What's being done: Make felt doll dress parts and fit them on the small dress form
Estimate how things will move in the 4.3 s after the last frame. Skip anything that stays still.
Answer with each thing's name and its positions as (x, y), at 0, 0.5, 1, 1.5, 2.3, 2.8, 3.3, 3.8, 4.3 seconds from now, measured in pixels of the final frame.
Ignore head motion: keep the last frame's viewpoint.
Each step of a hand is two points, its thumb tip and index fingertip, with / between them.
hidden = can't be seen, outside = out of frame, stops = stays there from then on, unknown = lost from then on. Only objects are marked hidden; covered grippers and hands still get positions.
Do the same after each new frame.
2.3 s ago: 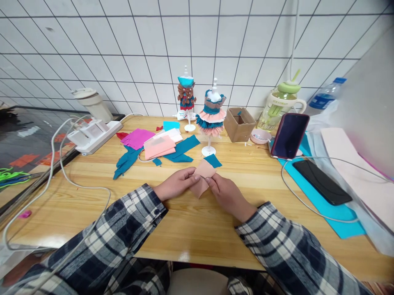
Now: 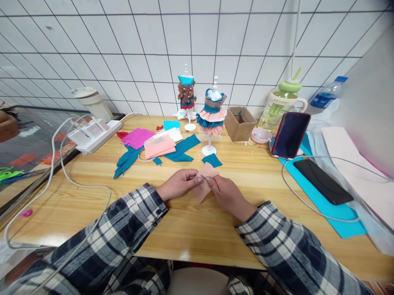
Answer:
larger pink felt piece: (203, 188) (202, 191) (202, 192) (201, 192) (199, 189) (199, 188) (184, 168) (173, 153) (172, 153)
small pink felt square: hidden hidden hidden (211, 171) (212, 173) (214, 174) (212, 172) (216, 157) (219, 144)
small black thread snips: hidden hidden hidden (208, 181) (210, 181) (212, 182) (221, 177) stops
right hand: (208, 178)/(208, 184) (206, 179)/(207, 186) (206, 180)/(207, 184) (210, 176)/(208, 183) (212, 176)/(211, 186) (216, 177)/(212, 183) (216, 179)/(216, 177) (220, 179)/(214, 175) (217, 180)/(212, 176)

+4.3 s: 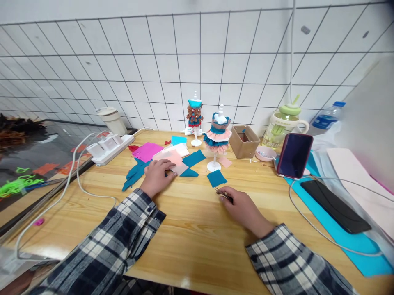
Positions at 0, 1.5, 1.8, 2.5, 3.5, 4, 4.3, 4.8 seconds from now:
small black thread snips: (225, 195) (219, 202) (219, 202) (224, 195) (232, 189) stops
white felt sheet: hidden (145, 143) (149, 148) (157, 150) (208, 190) (207, 189) (207, 186) (210, 194)
left hand: (176, 174)/(177, 167) (138, 149)/(137, 147) (145, 150)/(140, 146) (154, 156)/(151, 155) (198, 179)/(204, 181) (198, 178)/(202, 172) (194, 177)/(210, 177) (208, 195)/(215, 183)
right hand: (223, 198)/(217, 193) (221, 204)/(214, 202) (221, 204)/(214, 202) (224, 196)/(217, 187) (220, 193)/(218, 188) (221, 191)/(218, 185) stops

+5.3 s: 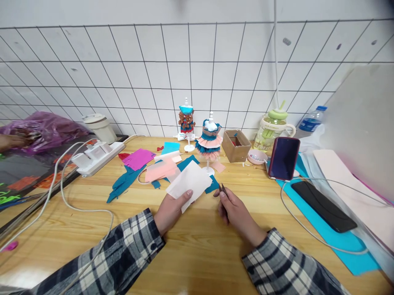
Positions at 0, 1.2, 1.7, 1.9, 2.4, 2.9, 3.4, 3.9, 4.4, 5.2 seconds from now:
small black thread snips: (222, 193) (210, 209) (209, 210) (209, 209) (209, 210) (208, 211) (209, 204) stops
white felt sheet: (190, 184) (194, 185) (195, 187) (197, 189) (151, 161) (146, 162) (184, 176) (194, 183) stops
left hand: (193, 190)/(191, 176) (199, 199)/(195, 185) (202, 201)/(200, 188) (203, 203)/(200, 186) (164, 167)/(160, 159) (156, 164)/(155, 159) (193, 188)/(189, 172) (202, 200)/(198, 184) (203, 200)/(199, 183) (202, 198)/(200, 186)
right hand: (219, 192)/(215, 198) (211, 204)/(209, 218) (210, 205)/(209, 219) (210, 205)/(210, 219) (210, 207)/(210, 220) (209, 208)/(210, 221) (212, 202)/(208, 214) (211, 204)/(209, 217) stops

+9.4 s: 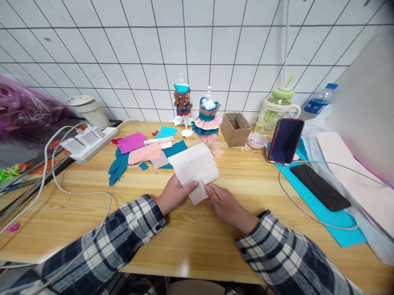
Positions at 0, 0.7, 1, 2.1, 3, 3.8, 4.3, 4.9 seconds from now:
left hand: (199, 182)/(196, 168) (199, 181)/(195, 167) (201, 184)/(198, 171) (203, 188)/(201, 173) (200, 182)/(196, 168) (200, 183)/(196, 171) (203, 187)/(200, 174) (203, 186)/(200, 175)

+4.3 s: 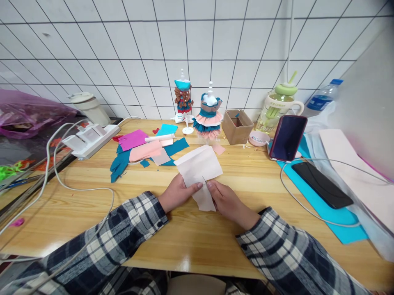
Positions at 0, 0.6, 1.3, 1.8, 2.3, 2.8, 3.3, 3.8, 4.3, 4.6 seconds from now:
left hand: (204, 184)/(201, 171) (204, 183)/(202, 172) (207, 186)/(204, 173) (201, 179)/(200, 167) (203, 182)/(194, 155) (202, 181)/(195, 155) (202, 181)/(192, 154) stops

